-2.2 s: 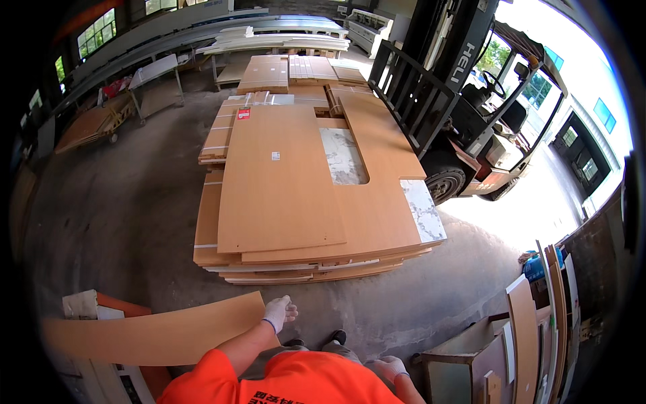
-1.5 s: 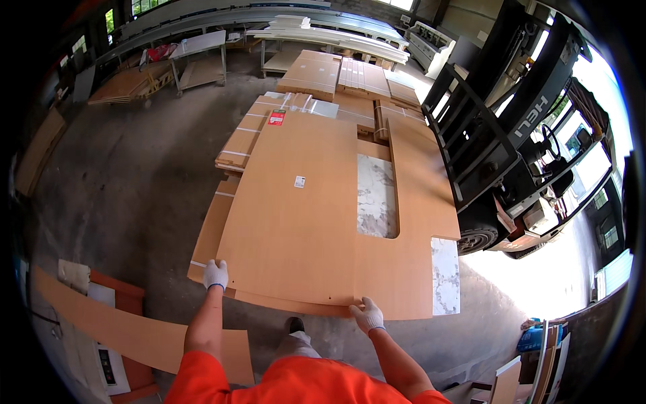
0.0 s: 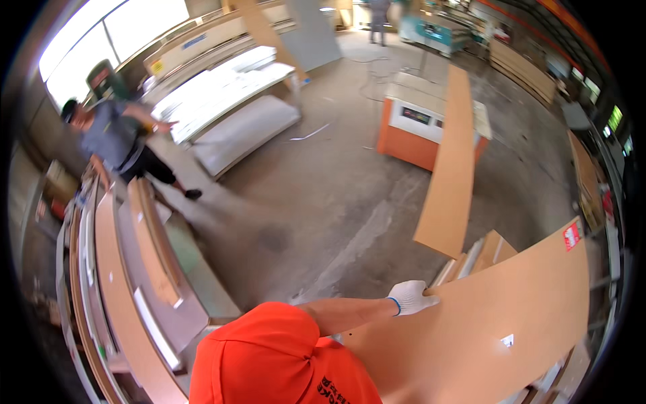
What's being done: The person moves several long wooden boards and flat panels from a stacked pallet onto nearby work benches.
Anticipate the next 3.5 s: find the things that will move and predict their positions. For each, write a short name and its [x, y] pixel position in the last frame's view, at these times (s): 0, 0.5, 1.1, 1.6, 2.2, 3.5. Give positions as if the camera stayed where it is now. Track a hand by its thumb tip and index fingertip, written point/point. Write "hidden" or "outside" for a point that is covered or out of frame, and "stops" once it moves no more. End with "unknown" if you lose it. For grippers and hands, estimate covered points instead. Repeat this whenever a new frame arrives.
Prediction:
large wooden panel with red sticker: [485, 338] [436, 267] [228, 283] [157, 323] [169, 328] [137, 342]
left hand: [437, 297]/[421, 295] [299, 296]/[298, 295] [187, 369]/[199, 368] [170, 384]/[184, 387] [188, 388]/[201, 394] [161, 400]/[165, 402]
right hand: [444, 373]/[438, 369] [426, 314]/[418, 313] [378, 291]/[371, 290] [318, 328]/[314, 319] [290, 329]/[292, 331] [194, 361]/[205, 357]

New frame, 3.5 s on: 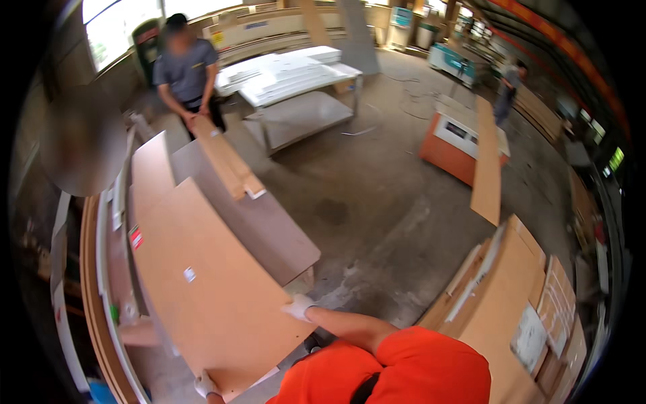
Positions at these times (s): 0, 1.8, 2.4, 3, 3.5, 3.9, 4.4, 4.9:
bundle of long wooden trim boards: [91, 293] [91, 293] [91, 293] [93, 331] [91, 339] [89, 337] [80, 346] [80, 372]
long narrow wooden strip: hidden hidden hidden hidden hidden [110, 329] [115, 327] [100, 314]
left hand: [205, 369]/[208, 373] outside outside outside outside outside outside outside
right hand: [286, 310]/[293, 307] [297, 384]/[300, 384] outside outside outside outside outside unknown

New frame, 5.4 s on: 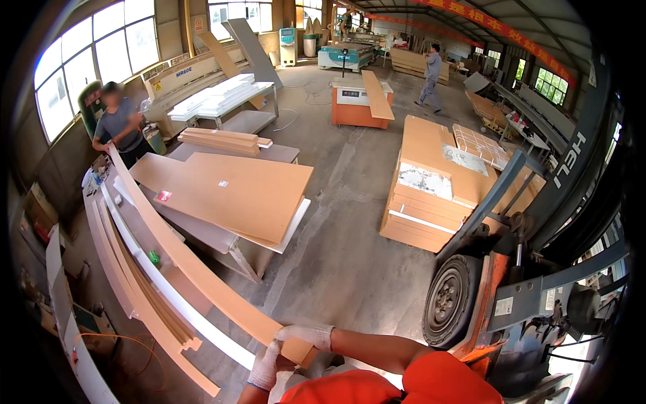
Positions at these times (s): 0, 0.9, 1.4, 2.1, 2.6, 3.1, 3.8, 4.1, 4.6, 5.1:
bundle of long wooden trim boards: [180, 258] [281, 182] [332, 167] [357, 136] [366, 116] [371, 102] [373, 94] stops
left hand: [270, 339]/[283, 341] [330, 233]/[339, 241] [382, 236]/[386, 245] [393, 207]/[395, 216] [387, 165]/[389, 174] [376, 140]/[386, 145] [371, 123]/[376, 124] [371, 118]/[375, 121] stops
right hand: [279, 335]/[271, 335] [404, 305]/[393, 298] [442, 295]/[431, 291] [426, 250]/[419, 253] [409, 196]/[405, 202] [390, 146]/[388, 151] [378, 119]/[376, 123] [374, 114]/[377, 119] [383, 112]/[387, 116] [381, 118]/[385, 122]

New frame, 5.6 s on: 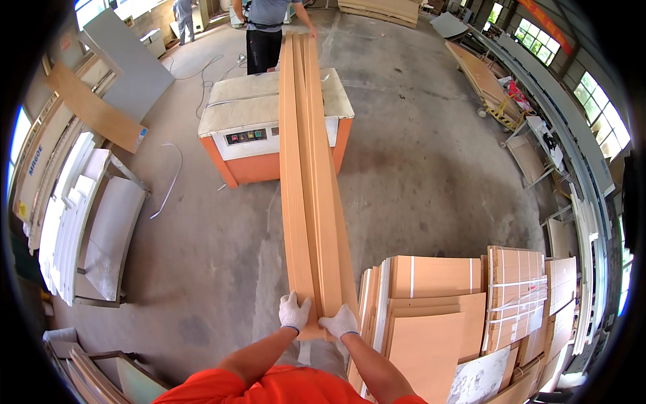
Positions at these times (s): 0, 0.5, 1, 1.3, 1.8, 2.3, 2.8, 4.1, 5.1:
bundle of long wooden trim boards: [310, 182] [309, 182] [313, 187] [316, 213] [315, 194] [312, 176] [307, 184] [299, 182] [299, 182]
long narrow wooden strip: hidden hidden hidden hidden hidden hidden hidden [255, 332] outside
left hand: [311, 301]/[294, 293] [316, 304]/[296, 294] [302, 302]/[287, 291] [283, 303]/[271, 294] [302, 304]/[289, 297] [300, 304]/[287, 297] [298, 304]/[288, 292] outside outside
right hand: [322, 321]/[339, 313] [343, 317]/[357, 307] [357, 309]/[368, 300] [368, 307]/[379, 298] [347, 307]/[361, 300] [337, 309]/[352, 302] [337, 309]/[348, 304] [256, 269]/[252, 275] unknown

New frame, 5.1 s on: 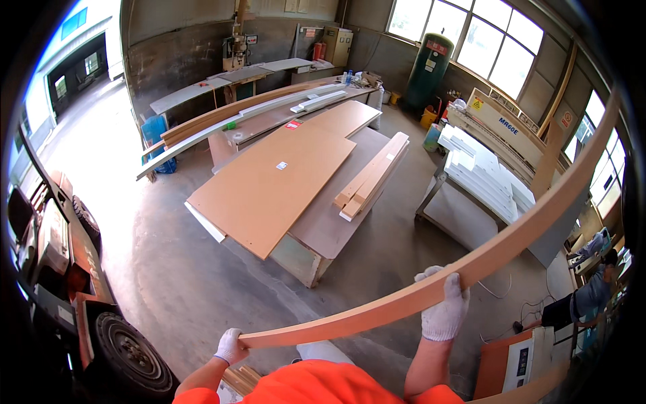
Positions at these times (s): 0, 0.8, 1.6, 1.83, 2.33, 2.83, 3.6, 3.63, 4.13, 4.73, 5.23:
bundle of long wooden trim boards: [503, 403] [503, 403] [503, 403] [503, 403] [503, 403] [503, 403] [503, 403] [503, 403] [503, 403] outside outside
long narrow wooden strip: [454, 278] [239, 149] [222, 119] [230, 122] [241, 121] [235, 118] hidden hidden hidden hidden hidden
left hand: [246, 347]/[242, 335] [153, 299]/[145, 287] [158, 200]/[156, 197] [172, 190]/[169, 184] [189, 175]/[187, 166] [196, 184]/[193, 171] [319, 300]/[333, 289] [328, 305]/[343, 295] [419, 380]/[431, 373] outside/[463, 398] outside/[469, 399]
right hand: [454, 275]/[448, 266] [226, 174]/[226, 175] [214, 146]/[217, 151] [219, 172]/[222, 177] [228, 236]/[233, 240] [238, 279]/[244, 285] [325, 389]/[332, 396] [332, 394]/[340, 402] outside outside outside

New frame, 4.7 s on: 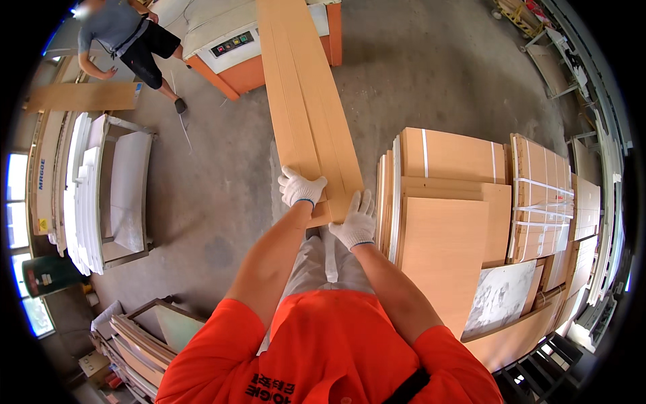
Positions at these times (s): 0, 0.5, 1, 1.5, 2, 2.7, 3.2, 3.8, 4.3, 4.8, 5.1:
long flat wooden board: [308, 106] [308, 106] [308, 106] [307, 109] [306, 101] [296, 75] [297, 145] [325, 279] [332, 308] [359, 336] [360, 327]
bundle of long wooden trim boards: [301, 104] [305, 105] [308, 111] [306, 113] [307, 108] [299, 81] [300, 136] [320, 242] [329, 265] [342, 288] [344, 280]
left hand: [322, 182]/[283, 169] [323, 177]/[282, 159] [325, 187]/[284, 169] [322, 236]/[301, 203] [320, 228]/[306, 199] [312, 204]/[302, 215] [322, 281]/[313, 281] [335, 347]/[330, 342] [351, 354]/[347, 347] [350, 359]/[342, 353] [347, 352]/[343, 349]
right hand: [336, 222]/[360, 190] [338, 221]/[364, 191] [337, 223]/[363, 192] [343, 221]/[368, 192] [362, 208]/[368, 205] [342, 211]/[366, 204] [352, 292]/[367, 281] [363, 352]/[375, 340] [376, 361]/[392, 348] [376, 372]/[395, 359] [376, 372]/[395, 358]

